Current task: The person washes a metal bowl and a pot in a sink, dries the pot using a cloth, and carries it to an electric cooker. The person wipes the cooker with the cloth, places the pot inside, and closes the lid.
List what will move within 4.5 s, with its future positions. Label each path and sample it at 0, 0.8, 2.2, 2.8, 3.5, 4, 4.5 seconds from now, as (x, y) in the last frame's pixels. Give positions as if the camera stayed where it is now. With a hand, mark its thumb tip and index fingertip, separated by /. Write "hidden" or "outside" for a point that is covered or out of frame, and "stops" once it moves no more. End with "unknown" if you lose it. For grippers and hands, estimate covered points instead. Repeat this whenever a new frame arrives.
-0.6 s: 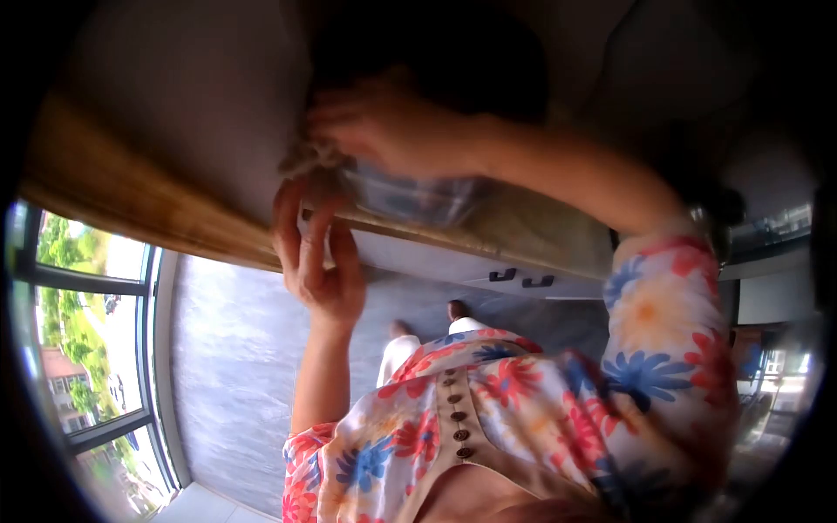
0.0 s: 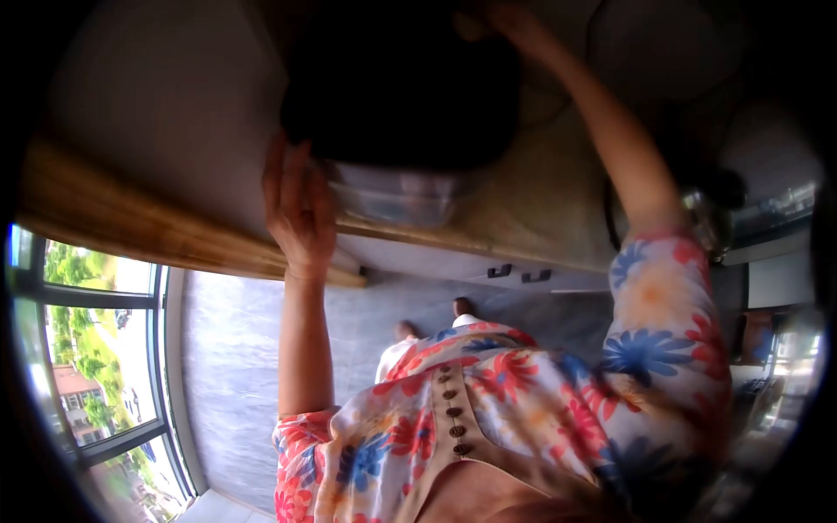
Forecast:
beige cloth: (472, 24) (438, 215) (311, 181) (550, 201) (523, 124) (578, 326) (682, 330)
left hand: (312, 174)/(308, 144) (294, 188)/(305, 152) (304, 173)/(285, 161) (550, 221)/(528, 174) (497, 188)/(504, 162) (548, 308)/(556, 299) (667, 327)/(672, 320)
right hand: (485, 18)/(479, 10) (464, 208)/(454, 206) (460, 153)/(450, 130) (546, 200)/(537, 177) (533, 104)/(526, 96) (583, 310)/(577, 300) (693, 317)/(690, 310)

